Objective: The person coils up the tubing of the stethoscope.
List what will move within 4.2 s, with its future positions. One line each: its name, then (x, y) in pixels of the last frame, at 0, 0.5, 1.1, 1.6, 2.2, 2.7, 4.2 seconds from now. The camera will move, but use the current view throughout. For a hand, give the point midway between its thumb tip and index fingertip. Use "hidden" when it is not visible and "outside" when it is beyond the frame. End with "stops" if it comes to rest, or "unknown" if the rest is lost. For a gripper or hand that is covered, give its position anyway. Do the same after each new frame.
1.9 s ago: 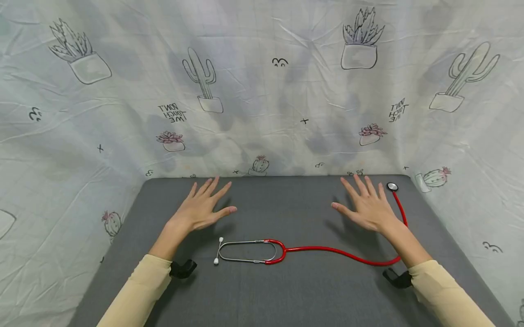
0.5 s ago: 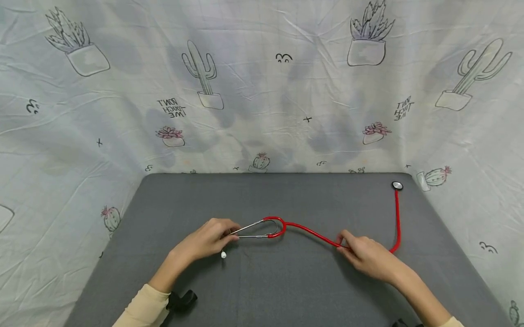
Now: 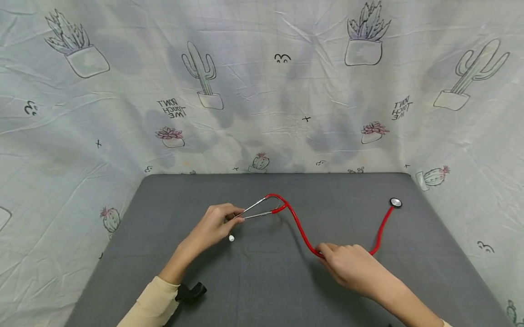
red stethoscope: (292, 212) (288, 207) (282, 239) (322, 252) (325, 222) (306, 192) (281, 194)
left hand: (242, 220) (250, 206) (276, 231) (288, 245) (289, 219) (276, 197) (254, 202)
right hand: (323, 264) (305, 283) (283, 242) (292, 187) (294, 202) (292, 223) (323, 254)

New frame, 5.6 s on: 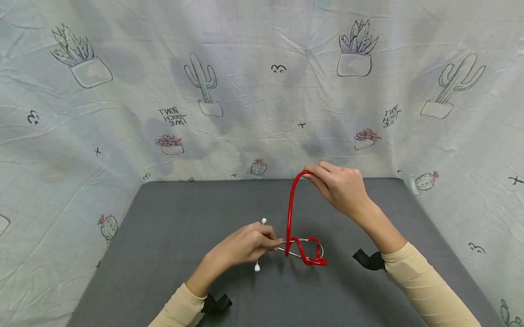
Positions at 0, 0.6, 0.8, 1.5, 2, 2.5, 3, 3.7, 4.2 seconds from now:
red stethoscope: (302, 253) (309, 241) (304, 229) (280, 193) (274, 197) (271, 198) (266, 195) (276, 213) (302, 258)
left hand: (277, 250) (283, 242) (278, 231) (255, 206) (252, 211) (249, 212) (243, 209) (251, 223) (274, 262)
right hand: (303, 176) (304, 180) (302, 190) (291, 233) (292, 255) (296, 255) (308, 262) (314, 235) (317, 180)

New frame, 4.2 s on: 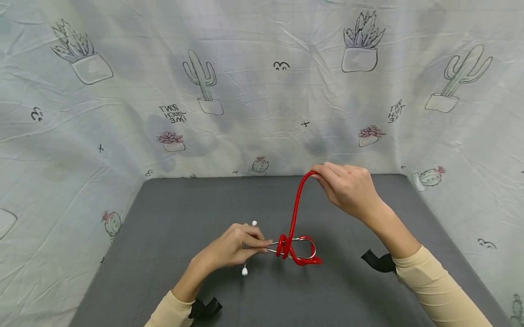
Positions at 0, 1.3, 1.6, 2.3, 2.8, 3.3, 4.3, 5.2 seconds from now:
red stethoscope: (291, 251) (278, 206) (268, 192) (266, 188) (268, 201) (276, 233) (290, 245) (285, 220)
left hand: (266, 253) (253, 216) (246, 205) (246, 200) (249, 213) (256, 238) (265, 252) (263, 232)
right hand: (309, 176) (289, 233) (284, 237) (279, 253) (290, 254) (302, 235) (292, 220) (288, 252)

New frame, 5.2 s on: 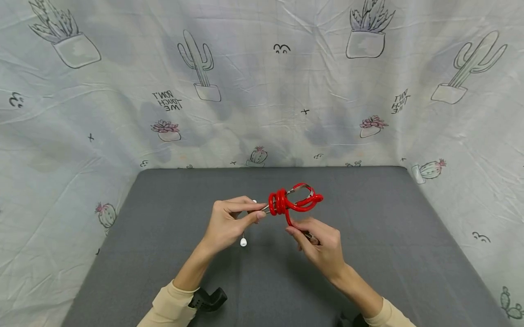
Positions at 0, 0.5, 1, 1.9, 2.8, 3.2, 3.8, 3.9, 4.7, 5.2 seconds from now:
red stethoscope: (284, 203) (292, 211) (290, 214) (292, 216) (295, 211) (295, 215) (290, 208) (291, 207) (288, 210) (286, 214)
left hand: (262, 214) (272, 222) (270, 226) (273, 228) (276, 221) (275, 220) (273, 216) (273, 215) (271, 215) (270, 220)
right hand: (286, 233) (290, 236) (296, 238) (311, 214) (298, 203) (302, 208) (296, 206) (295, 205) (296, 207) (290, 212)

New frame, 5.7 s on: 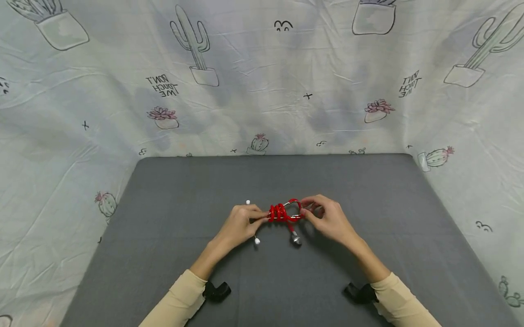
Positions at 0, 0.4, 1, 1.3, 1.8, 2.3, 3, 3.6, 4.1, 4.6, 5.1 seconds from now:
right hand: (297, 211) (284, 222) (290, 226) (285, 227) (284, 230) (287, 227) (282, 240) (291, 201) (289, 204) (289, 209) (285, 211)

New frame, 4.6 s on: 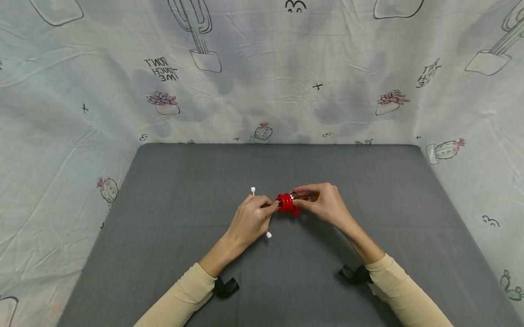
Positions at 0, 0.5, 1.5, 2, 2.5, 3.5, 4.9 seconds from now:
red stethoscope: (287, 203) (284, 202) (282, 205) (282, 206) (276, 205) stops
left hand: (272, 207) (270, 206) (269, 207) (271, 211) (267, 210) (260, 213) (258, 212)
right hand: (291, 199) (287, 202) (288, 201) (284, 205) (277, 206) (276, 207) (276, 202)

